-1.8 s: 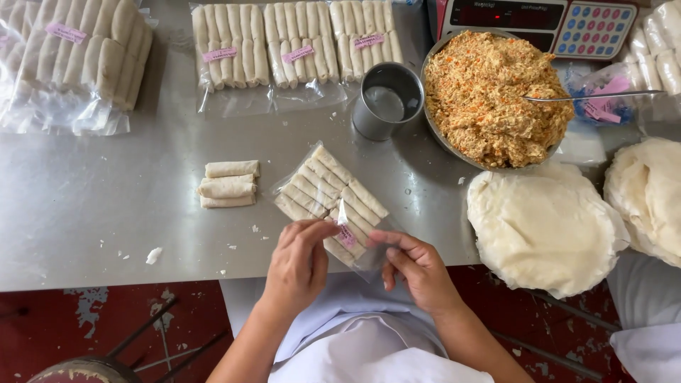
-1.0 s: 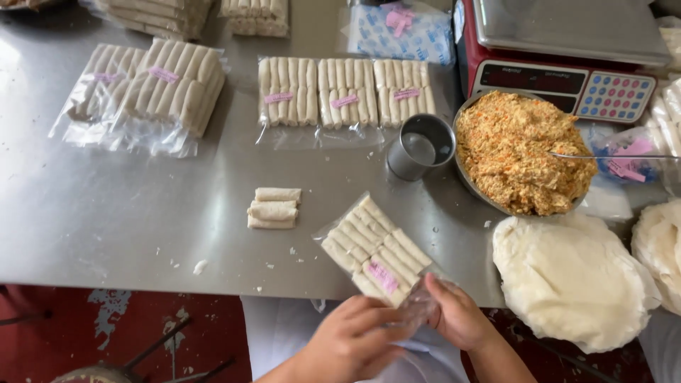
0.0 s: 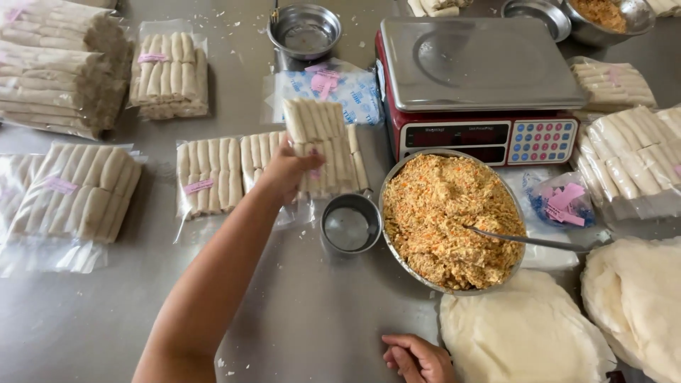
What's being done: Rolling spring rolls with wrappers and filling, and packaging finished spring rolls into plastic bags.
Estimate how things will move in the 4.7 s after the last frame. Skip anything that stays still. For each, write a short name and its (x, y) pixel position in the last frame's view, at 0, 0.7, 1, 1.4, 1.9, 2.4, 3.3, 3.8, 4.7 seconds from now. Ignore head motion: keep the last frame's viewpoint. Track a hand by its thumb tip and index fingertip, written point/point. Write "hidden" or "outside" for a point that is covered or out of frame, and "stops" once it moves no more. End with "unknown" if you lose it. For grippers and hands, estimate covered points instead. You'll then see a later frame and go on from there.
plastic bag of spring rolls with pink label: (319, 147) (332, 156) (331, 167) stops
spring roll wrapper: hidden hidden hidden (514, 336) outside outside (338, 350) (339, 356) (344, 358)
metal fork: (527, 239) (527, 239) (527, 239) (527, 239) (527, 239) (527, 239) (527, 239) (527, 239) (510, 242)
left hand: (322, 159)/(312, 133) (322, 165)/(307, 151) (306, 169)/(290, 139) (293, 298)/(300, 271) outside outside/(350, 375) outside (373, 259)/(353, 245) (336, 373)/(319, 340)
right hand: (396, 346)/(384, 340) (394, 341)/(383, 332) outside (593, 352)/(600, 356) outside outside (394, 370)/(379, 377) (373, 358)/(368, 336) (536, 259)/(542, 271)

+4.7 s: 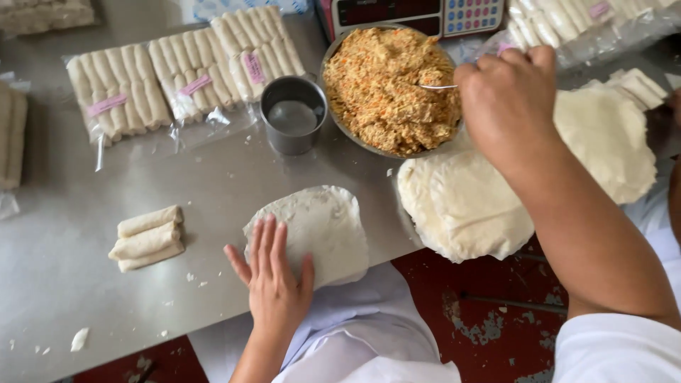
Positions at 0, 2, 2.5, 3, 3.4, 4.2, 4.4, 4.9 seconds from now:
spring roll wrapper: (311, 236) (298, 242) (300, 220) (296, 227) (293, 226) (295, 217) (298, 218) (295, 207)
metal fork: (447, 86) hidden (494, 116) stops
left hand: (305, 252)/(282, 224) (294, 303)/(288, 297) (273, 232)/(262, 229) (272, 256)/(266, 231) (311, 274)/(315, 238) (303, 256)/(315, 233) (297, 261)/(302, 240) (290, 235)/(298, 221)
right hand: (471, 93)/(477, 103) (550, 146)/(543, 128) (351, 221)/(341, 206) (337, 242)/(330, 222) (353, 238)/(339, 229) (326, 241)/(321, 229) (323, 239)/(310, 233) (309, 228)/(304, 223)

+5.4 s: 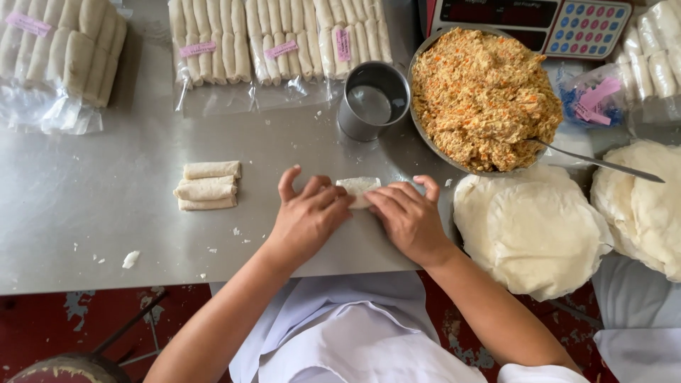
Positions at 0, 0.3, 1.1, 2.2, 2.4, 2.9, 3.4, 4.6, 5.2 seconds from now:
spring roll wrapper: (358, 193) (359, 187) (389, 222) (251, 159) (217, 150) (213, 155) stops
spring roll wrapper: hidden hidden hidden hidden hidden hidden (529, 223) (518, 259) (476, 348)
left hand: (355, 212)/(347, 204) (342, 190)/(346, 180) (375, 215)/(366, 220) (235, 169)/(229, 160) (200, 147)/(196, 139) (404, 261)/(442, 251) (528, 297)/(532, 299) (517, 287)/(496, 292) (484, 340)/(485, 336)
right hand: (366, 210)/(364, 195) (382, 192)/(372, 177) (395, 230)/(397, 207) (358, 228)/(363, 219) (365, 219)/(371, 230) (429, 257)/(445, 270) (589, 249)/(601, 243) (528, 293)/(543, 295) outside

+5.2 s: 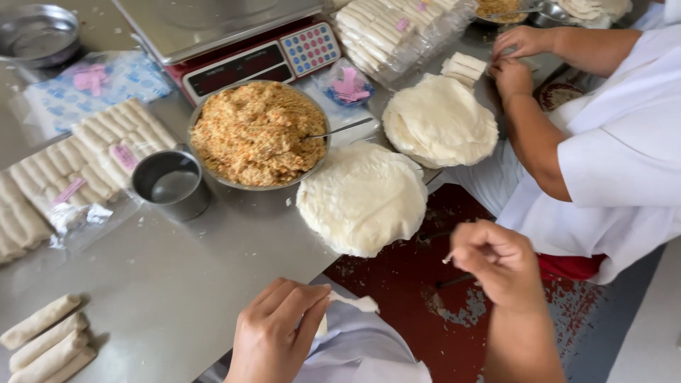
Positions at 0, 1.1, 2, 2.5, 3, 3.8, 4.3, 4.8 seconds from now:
spring roll wrapper: (335, 306) (243, 282) (232, 290) (248, 291) (244, 283) (239, 288) stops
metal fork: (338, 130) (338, 130) (338, 130) (338, 130) (338, 130) (351, 125) (330, 102) (275, 266)
left hand: (326, 296)/(327, 293) (187, 292)/(173, 261) (245, 262)/(219, 234) (201, 235)/(189, 213) (243, 297)/(165, 273) (206, 314)/(189, 297) (200, 320)/(203, 303) (154, 362)/(142, 345)
right hand: (452, 255)/(467, 266) (248, 247)/(230, 226) (267, 284)/(259, 279) (267, 285)/(261, 282) (341, 192)/(336, 184) (371, 125)/(365, 122) (347, 113)/(339, 101) (295, 251)/(295, 254)

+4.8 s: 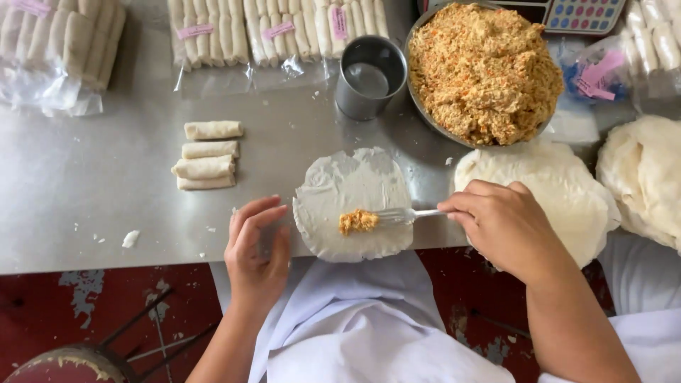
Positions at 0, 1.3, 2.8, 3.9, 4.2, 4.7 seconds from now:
spring roll wrapper: (353, 204) (353, 204) (353, 195) (349, 184) (340, 181) (352, 174)
metal fork: (415, 214) (563, 90) (601, 105) stops
left hand: (285, 225)/(287, 206) (315, 263)/(315, 260) (329, 234)/(324, 238) (360, 231)/(373, 194) (333, 231)/(323, 194) (349, 203)/(358, 200)
right hand: (442, 213)/(438, 215) (602, 115)/(570, 99) (386, 238)/(392, 224) (401, 204)/(395, 188) (366, 199)/(356, 187) (367, 199)/(361, 194)

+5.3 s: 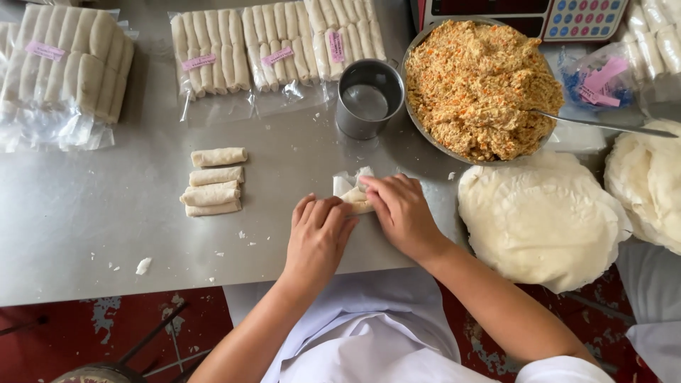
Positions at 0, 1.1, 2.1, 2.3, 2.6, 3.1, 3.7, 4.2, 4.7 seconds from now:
spring roll wrapper: (355, 194) (360, 185) (208, 170) stops
empty clear plastic bag: hidden hidden hidden hidden hidden (591, 161) (325, 227) (319, 271) (287, 220)
left hand: (355, 218)/(347, 211) (341, 177)/(351, 171) (198, 220)/(189, 202) (281, 240)/(280, 228) (288, 233)/(296, 222) (317, 251)/(322, 232) (304, 237)/(303, 216) (267, 274)/(260, 259) (306, 230)/(302, 214)
right hand: (367, 196)/(360, 180) (369, 194)/(363, 175) (471, 220)/(466, 219) (480, 238)/(466, 226) (647, 149)/(631, 129) (604, 188)/(601, 192) (420, 226)/(370, 171) (370, 238)/(372, 229) (277, 215)/(262, 190)

